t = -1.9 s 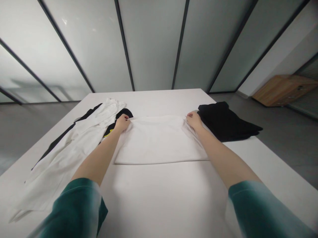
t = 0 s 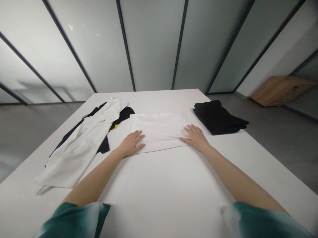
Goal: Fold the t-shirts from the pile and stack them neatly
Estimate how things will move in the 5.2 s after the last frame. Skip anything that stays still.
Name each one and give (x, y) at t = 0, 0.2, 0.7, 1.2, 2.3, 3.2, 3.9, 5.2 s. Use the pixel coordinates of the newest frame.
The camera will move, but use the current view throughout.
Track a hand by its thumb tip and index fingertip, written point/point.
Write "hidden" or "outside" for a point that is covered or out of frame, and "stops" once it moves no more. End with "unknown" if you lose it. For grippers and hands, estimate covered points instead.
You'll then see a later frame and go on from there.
folded white t-shirt: (159, 131) (157, 135) (156, 135) (165, 136) (165, 135) (165, 135) (164, 112) (159, 127)
left hand: (144, 145)/(145, 137) (143, 140)/(145, 137) (148, 143)/(147, 135) (157, 135)/(155, 127) (144, 130)/(145, 128) (148, 124)/(148, 123) (139, 87)/(143, 94) (146, 134)/(146, 128)
right hand: (181, 138)/(183, 129) (188, 133)/(188, 126) (177, 137)/(176, 131) (180, 123)/(181, 120) (186, 129)/(186, 129) (187, 128)/(184, 128) (190, 96)/(190, 97) (176, 135)/(176, 128)

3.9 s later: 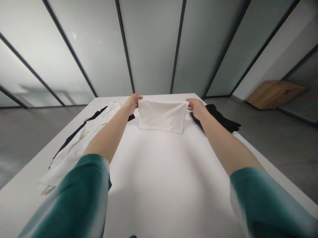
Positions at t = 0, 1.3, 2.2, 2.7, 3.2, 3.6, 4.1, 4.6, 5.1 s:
folded white t-shirt: (162, 115) (158, 129) (162, 134) (162, 134) (161, 130) (162, 111) (161, 132) stops
left hand: (138, 92)/(142, 99) (146, 137)/(145, 131) (149, 138)/(148, 131) (154, 130)/(150, 129) (151, 120)/(148, 115) (149, 110)/(152, 108) (153, 135)/(154, 129) (148, 130)/(145, 127) (147, 132)/(147, 130)
right hand: (187, 100)/(186, 101) (174, 137)/(174, 131) (177, 133)/(177, 133) (175, 132)/(175, 133) (176, 123)/(176, 121) (182, 109)/(180, 107) (166, 133)/(164, 129) (171, 128)/(174, 127) (172, 124)/(174, 126)

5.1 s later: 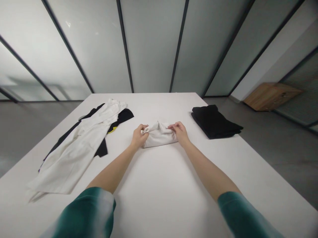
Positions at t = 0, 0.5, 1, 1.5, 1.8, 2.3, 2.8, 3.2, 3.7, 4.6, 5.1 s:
folded white t-shirt: (159, 135) (156, 135) (156, 134) (155, 134) (156, 134) (158, 134) (157, 132) (156, 135) (199, 114) (215, 114) (218, 117)
left hand: (147, 133)/(147, 130) (143, 131)/(142, 129) (148, 131)/(147, 124) (146, 132)/(140, 126) (146, 130)/(140, 134) (150, 135)/(144, 134) (148, 130)/(142, 125) (145, 128)/(140, 123) (141, 128)/(138, 125) stops
right hand: (173, 125)/(175, 127) (167, 131)/(165, 130) (164, 131)/(162, 124) (164, 133)/(164, 130) (169, 132)/(169, 126) (167, 134)/(169, 130) (169, 130)/(167, 127) (163, 134)/(160, 132) (207, 114)/(203, 109) (223, 122)/(231, 119) (226, 121)/(236, 117)

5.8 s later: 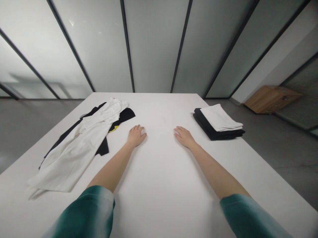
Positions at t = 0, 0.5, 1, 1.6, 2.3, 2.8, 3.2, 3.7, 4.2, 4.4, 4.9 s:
loose white t-shirt: (79, 142) (79, 142) (79, 142) (79, 142) hidden hidden (119, 140) (150, 139) (148, 143) (157, 138) (153, 142)
left hand: (145, 134)/(145, 129) (145, 134)/(145, 129) (145, 134)/(144, 128) (134, 124)/(135, 122) unknown
right hand: (176, 134)/(173, 130) (176, 134)/(174, 130) (176, 134)/(174, 130) (175, 134)/(173, 130) (176, 134)/(174, 130) (175, 134)/(173, 130) (167, 135)/(167, 127) (192, 115)/(189, 119) (188, 122)/(189, 120) (212, 115)/(212, 115) (179, 125)/(180, 120)

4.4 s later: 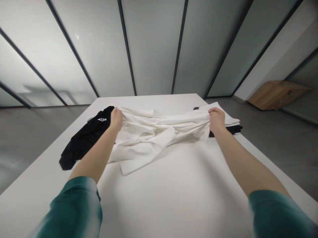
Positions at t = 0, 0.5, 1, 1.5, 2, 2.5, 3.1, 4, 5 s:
loose white t-shirt: (154, 134) (153, 140) (156, 138) (156, 136) (156, 137) (158, 145) (159, 150) stops
left hand: (123, 109)/(122, 112) (139, 125)/(136, 121) (147, 133)/(142, 127) (151, 127)/(149, 124) (143, 139)/(144, 139) (151, 139)/(148, 133) (151, 145)/(144, 136) (154, 140)/(149, 128) unknown
right hand: (208, 114)/(208, 113) (178, 124)/(179, 120) (172, 128)/(176, 122) (171, 125)/(172, 124) (174, 139)/(172, 140) (175, 137)/(176, 133) (178, 142)/(183, 138) (188, 130)/(190, 128) (211, 113)/(211, 114)

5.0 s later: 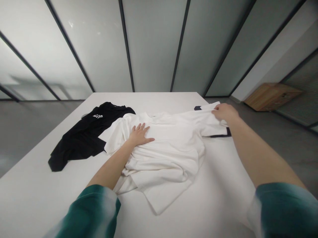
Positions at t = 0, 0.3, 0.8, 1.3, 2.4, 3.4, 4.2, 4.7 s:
right hand: (213, 113)/(213, 113) (219, 107)/(220, 109) (186, 112)/(182, 111) (180, 126)/(182, 121) (178, 114)/(177, 112) (176, 119)/(177, 114) (172, 131)/(172, 124) (170, 135)/(171, 128)

